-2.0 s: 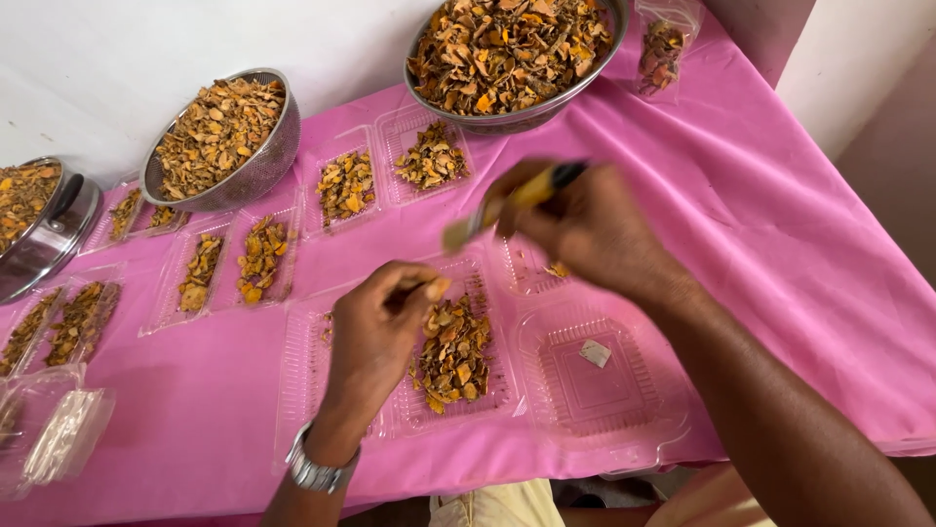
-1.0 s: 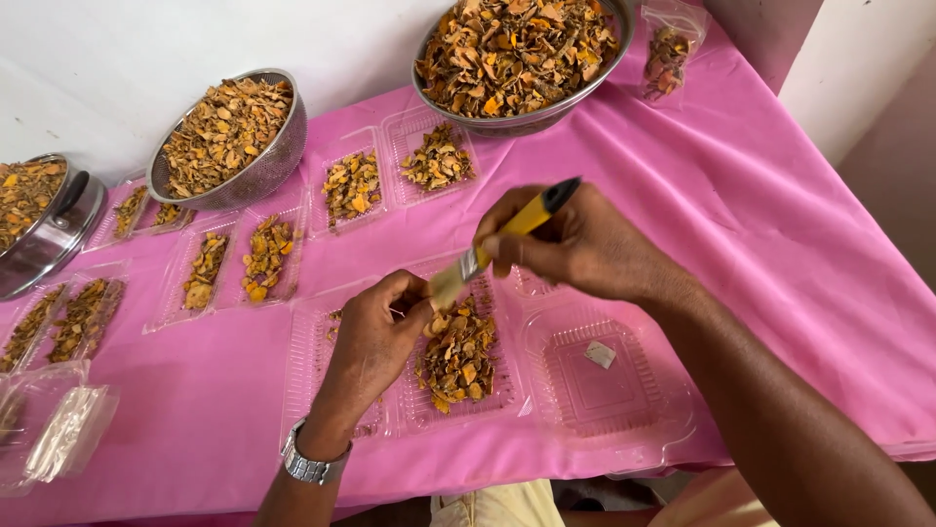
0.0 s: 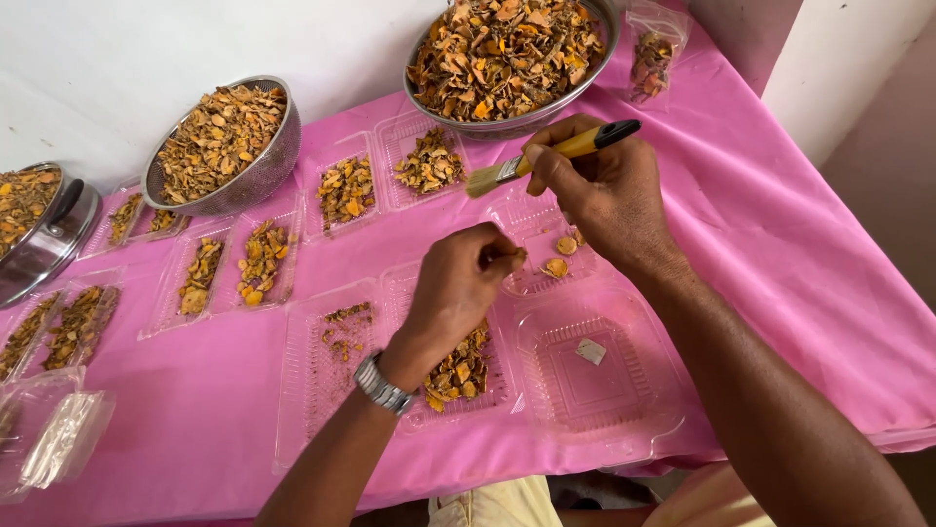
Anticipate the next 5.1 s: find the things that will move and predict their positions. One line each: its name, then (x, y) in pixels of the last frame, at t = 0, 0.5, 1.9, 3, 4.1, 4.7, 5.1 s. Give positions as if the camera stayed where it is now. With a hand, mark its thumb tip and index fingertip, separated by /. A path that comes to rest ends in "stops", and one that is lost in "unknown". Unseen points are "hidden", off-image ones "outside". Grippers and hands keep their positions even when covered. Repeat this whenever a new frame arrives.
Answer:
yellow and black paintbrush: (553, 155) (543, 166) (502, 217) (484, 237) (539, 161) (495, 221) (474, 256)
left hand: (517, 267)/(517, 260) (459, 321)/(451, 318) (411, 294)/(417, 287) (408, 280)/(424, 276) (420, 331)/(426, 316) (420, 316)/(430, 305) (410, 290)/(413, 281)
right hand: (524, 152)/(525, 145) (514, 166)/(513, 160) (482, 239)/(476, 232) (466, 250)/(460, 240) (510, 162)/(506, 164) (472, 232)/(471, 235) (459, 272)/(448, 262)

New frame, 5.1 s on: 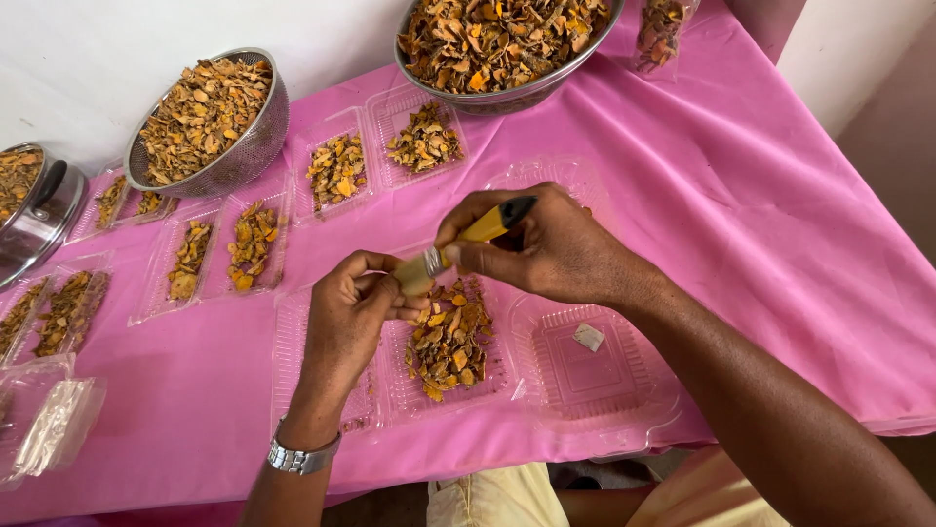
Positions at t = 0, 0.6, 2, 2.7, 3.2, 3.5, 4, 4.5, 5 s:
yellow and black paintbrush: (469, 239) (480, 224) (533, 146) (519, 163) (482, 219) (477, 241) (485, 208) (474, 228) (476, 220)
large orange turmeric slice: hidden hidden hidden (431, 299) (429, 286) (412, 267) stops
left hand: (404, 274)/(408, 265) (400, 273)/(402, 272) (410, 319)/(413, 308) (423, 309)/(428, 304) (420, 279)/(419, 292) (405, 267)/(406, 278) (400, 265)/(402, 275) (408, 266)/(410, 264) (407, 265)/(417, 266)
right hand: (453, 256)/(442, 246) (462, 243)/(454, 233) (510, 151)/(503, 154) (495, 170)/(493, 172) (455, 230)/(456, 230) (457, 260)/(448, 250) (464, 229)/(457, 219) (450, 241)/(445, 235) (454, 234)/(450, 230)

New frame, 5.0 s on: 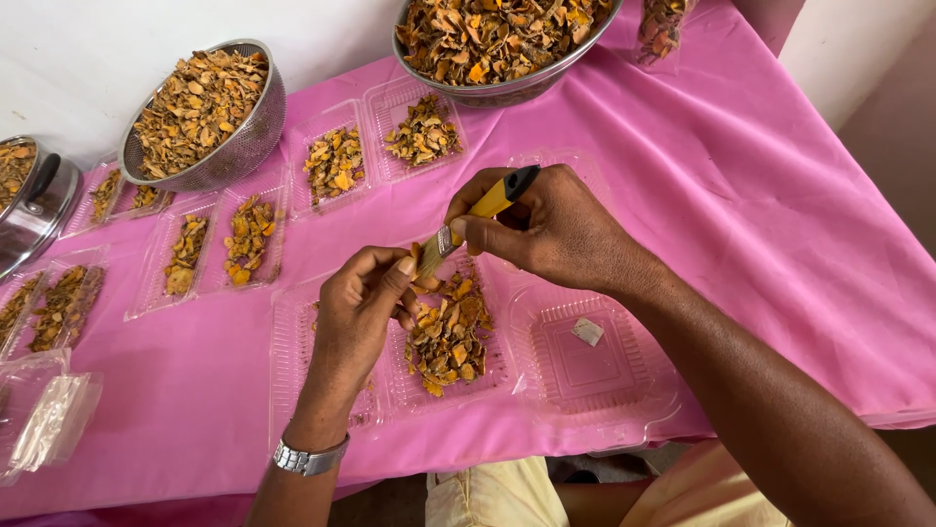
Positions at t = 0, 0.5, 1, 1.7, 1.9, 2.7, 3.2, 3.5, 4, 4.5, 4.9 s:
yellow and black paintbrush: (477, 215) (484, 210) (535, 133) (553, 118) (549, 122) (505, 178) (487, 200) (479, 214) (509, 171) (554, 129) (537, 140)
large orange turmeric slice: (418, 266) (416, 265) (476, 259) (531, 253) stops
pale dried turmeric slice: hidden hidden hidden hidden hidden (423, 289) (428, 285) (424, 289) (443, 283) (503, 238) hidden
left hand: (407, 261)/(417, 262) (406, 262)/(415, 267) (473, 278)/(474, 270) (490, 273)/(485, 272) (439, 311)/(442, 310) (421, 292)/(425, 291) (423, 282)/(430, 281) (419, 282)/(428, 278) (434, 285)/(442, 278) (504, 250)/(505, 235) (472, 323)/(462, 309)
right hand: (455, 230)/(451, 225) (456, 229)/(449, 220) (504, 141)/(502, 133) (523, 114)/(519, 122) (516, 117)/(515, 125) (483, 190)/(478, 194) (465, 221)/(456, 212) (459, 228)/(449, 218) (490, 183)/(483, 173) (527, 122)/(524, 130) (511, 138)/(508, 144)

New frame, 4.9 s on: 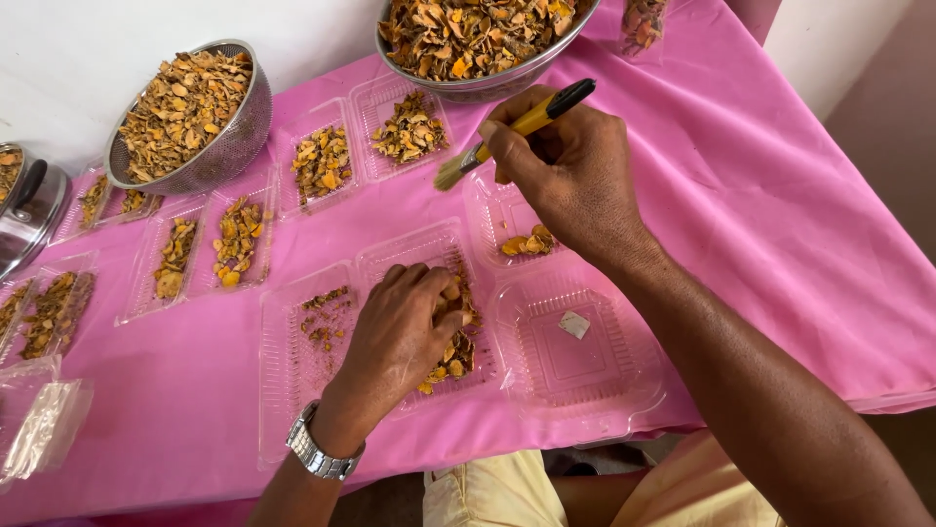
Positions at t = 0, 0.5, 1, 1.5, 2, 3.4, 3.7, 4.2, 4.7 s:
yellow and black paintbrush: (515, 132) (467, 198) (463, 206) (477, 184) (471, 193) (504, 144) (503, 146) (473, 188) (463, 203)
left hand: (461, 318)/(451, 304) (418, 268)/(420, 270) (401, 261)/(406, 265) (398, 265)/(406, 266) (419, 274)/(418, 264) (404, 298)/(416, 276) (405, 303)/(422, 282) (419, 286)/(423, 274) (397, 279)/(395, 258)
right hand: (488, 130)/(486, 136) (440, 205)/(448, 219) (443, 214)/(450, 222) (456, 199)/(455, 194) (451, 210)/(444, 207) (483, 146)/(482, 160) (481, 148)/(482, 163) (447, 194)/(456, 205) (442, 223)/(433, 217)

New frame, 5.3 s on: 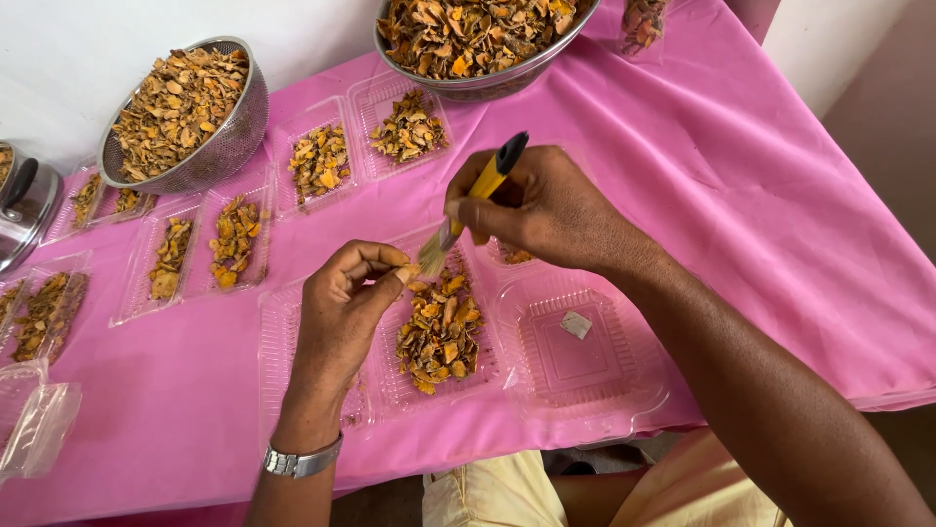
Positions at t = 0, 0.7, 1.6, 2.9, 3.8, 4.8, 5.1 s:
yellow and black paintbrush: (474, 199) (522, 127) (477, 188) (525, 127) (481, 187) (530, 123) (526, 125)
left hand: (409, 276)/(408, 258) (441, 290)/(444, 276) (405, 255)/(409, 251) (458, 284)/(457, 261) (431, 256)/(437, 253) (406, 272)/(416, 258) (403, 287)/(415, 270)
right hand: (457, 211)/(447, 200) (501, 130)/(492, 138) (449, 201)/(456, 212) (498, 128)/(500, 145) (452, 190)/(467, 206) (498, 122)/(499, 137) (494, 126)/(498, 142)

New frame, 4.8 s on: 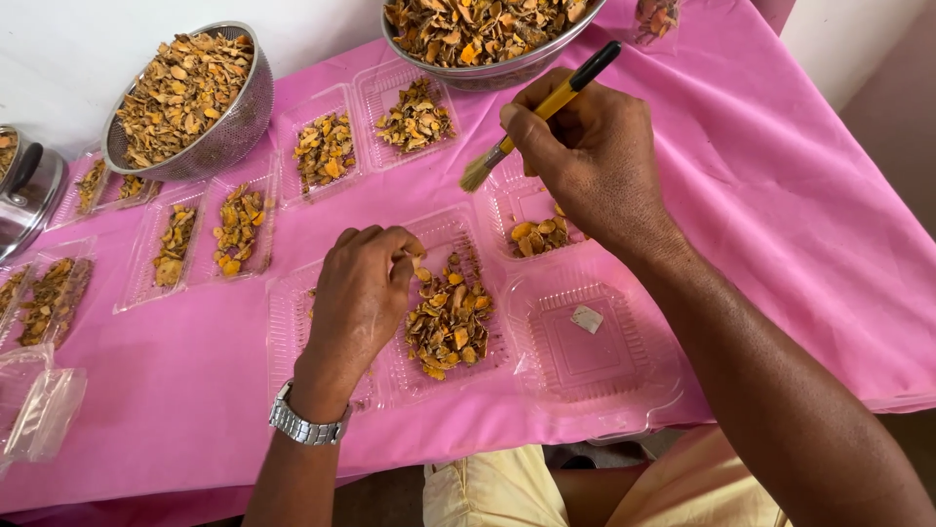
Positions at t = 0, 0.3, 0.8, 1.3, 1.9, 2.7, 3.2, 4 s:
yellow and black paintbrush: (541, 114) (536, 117) (515, 141) (485, 184) (539, 115) (524, 125) (512, 140) (553, 97)
small dried turmeric chip: hidden hidden (436, 273) (437, 256) (499, 229) hidden hidden hidden
left hand: (412, 265)/(422, 251) (407, 280)/(420, 263) (427, 282)/(428, 277) (435, 261)/(432, 251) (498, 247)/(497, 231) (415, 273)/(424, 267) (424, 256)/(427, 254) (492, 237)/(497, 223)
right hand: (509, 113)/(509, 128) (504, 117)/(508, 134) (482, 149)/(490, 165) (464, 202)/(459, 202) (506, 114)/(509, 129) (495, 127)/(494, 140) (480, 146)/(489, 166) (519, 91)/(520, 109)

